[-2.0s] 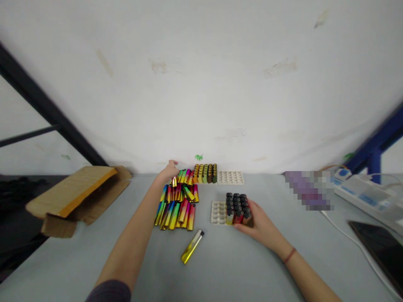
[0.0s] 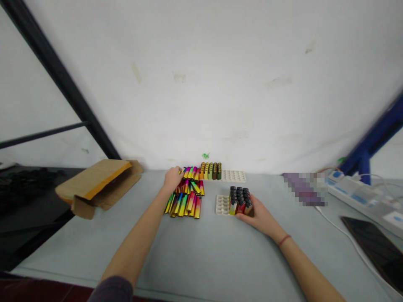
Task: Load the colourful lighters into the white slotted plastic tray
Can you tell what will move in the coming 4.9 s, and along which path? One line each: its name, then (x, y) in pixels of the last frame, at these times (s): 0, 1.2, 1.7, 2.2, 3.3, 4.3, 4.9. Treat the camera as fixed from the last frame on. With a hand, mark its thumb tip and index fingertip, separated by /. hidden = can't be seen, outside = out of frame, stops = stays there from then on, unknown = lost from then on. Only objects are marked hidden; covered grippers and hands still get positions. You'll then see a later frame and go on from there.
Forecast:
bunch of blue-green lighters: (232, 199) (230, 196) (229, 195) (177, 176) hidden hidden hidden
left hand: (182, 172)/(182, 171) (236, 204)/(235, 195) (235, 200)/(233, 192) (182, 182)/(179, 180) (183, 182)/(183, 175) (240, 209)/(240, 196) (241, 205)/(240, 194)

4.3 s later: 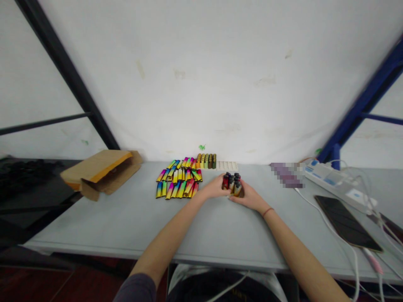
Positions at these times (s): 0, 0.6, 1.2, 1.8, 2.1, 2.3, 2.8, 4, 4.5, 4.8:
bunch of red and blue lighters: (227, 181) (231, 181) (177, 154) (180, 155) (190, 160) (191, 159) hidden hidden hidden hidden
left hand: (232, 192)/(232, 181) (233, 188)/(233, 180) (187, 157)/(184, 157) (186, 156)/(178, 158) (194, 158)/(188, 157) (194, 157)/(187, 156) (188, 156)/(185, 155) (228, 181)/(224, 170) (242, 180)/(236, 181) (240, 180)/(236, 182)

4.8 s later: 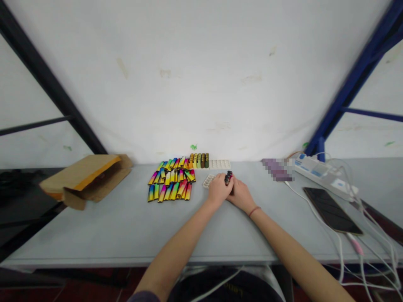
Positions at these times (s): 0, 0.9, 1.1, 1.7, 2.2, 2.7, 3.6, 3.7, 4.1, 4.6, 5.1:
bunch of pink and gold lighters: (228, 178) (227, 177) (228, 177) (225, 175) (204, 167) (202, 170) hidden hidden hidden hidden hidden
silver and gold lighter: hidden hidden hidden hidden (226, 186) (226, 186) (226, 186) (226, 186) (226, 186) (226, 186) (203, 166)
magenta and gold lighter: hidden hidden hidden hidden hidden (204, 170) (201, 175) (200, 178) stops
left hand: (232, 178)/(229, 180) (231, 178)/(226, 178) (231, 177)/(227, 178) (229, 174)/(227, 174) (206, 165)/(205, 166) (204, 168)/(203, 169) (202, 173)/(197, 170) (200, 171)/(195, 168) (176, 159)/(177, 162) (223, 180)/(219, 177) (206, 163)/(202, 170)

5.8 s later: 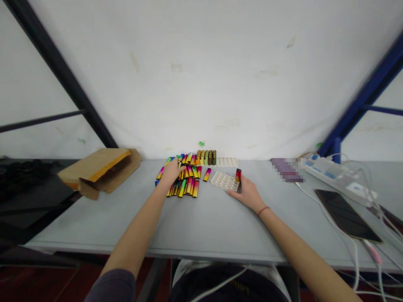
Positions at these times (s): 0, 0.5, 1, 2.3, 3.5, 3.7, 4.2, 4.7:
white slotted plastic tray: (225, 181) (225, 181) (226, 181) (247, 162) stops
red and gold lighter: (238, 175) (238, 175) (211, 156) hidden hidden hidden hidden hidden
left hand: (184, 167)/(179, 162) (210, 169)/(210, 166) (209, 158)/(210, 158) (235, 188)/(234, 185) (235, 187)/(232, 178) (233, 186)/(232, 179) (231, 181)/(231, 184) (224, 182)/(229, 179)
right hand: (228, 191)/(237, 174) (228, 191)/(236, 173) (229, 191)/(238, 171) (251, 166)/(252, 163) (233, 187)/(233, 190) (235, 183)/(238, 191) (238, 186)/(235, 186) (246, 170)/(248, 163)

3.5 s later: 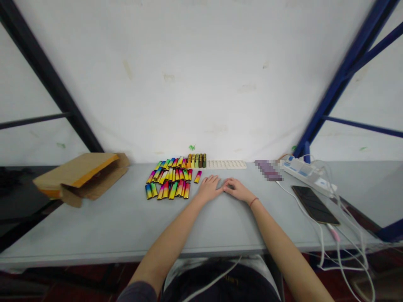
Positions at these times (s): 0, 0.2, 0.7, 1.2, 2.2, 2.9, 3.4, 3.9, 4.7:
white slotted plastic tray: (236, 164) (236, 164) (236, 164) (236, 164) (235, 178) stops
magenta and gold lighter: (198, 177) (198, 177) (198, 177) (198, 177) (201, 175) (209, 173) (210, 179) stops
left hand: (224, 188)/(221, 180) (223, 187)/(221, 180) (221, 182)/(220, 185) (214, 183)/(219, 181) (200, 175)/(199, 176) (212, 174)/(212, 173) (207, 169)/(212, 179) (207, 170)/(210, 178) (204, 172)/(209, 178)
right hand: (222, 188)/(223, 190) (224, 184)/(227, 191) (227, 186)/(224, 187) (235, 172)/(236, 166) (241, 180)/(241, 174) (240, 180)/(240, 177) stops

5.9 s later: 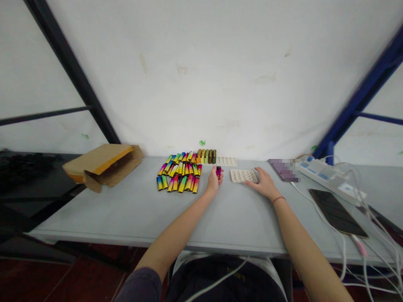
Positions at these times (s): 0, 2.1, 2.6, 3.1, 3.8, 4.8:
white slotted plastic tray: (243, 176) (232, 181) stops
magenta and gold lighter: (219, 172) (242, 169) stops
green and gold lighter: hidden hidden hidden hidden (203, 169) (210, 177)
left hand: (216, 165)/(221, 172) (245, 171)/(244, 165) (244, 172)/(243, 167) (204, 166)/(203, 167) (203, 172)/(202, 167) (208, 171)/(212, 179)

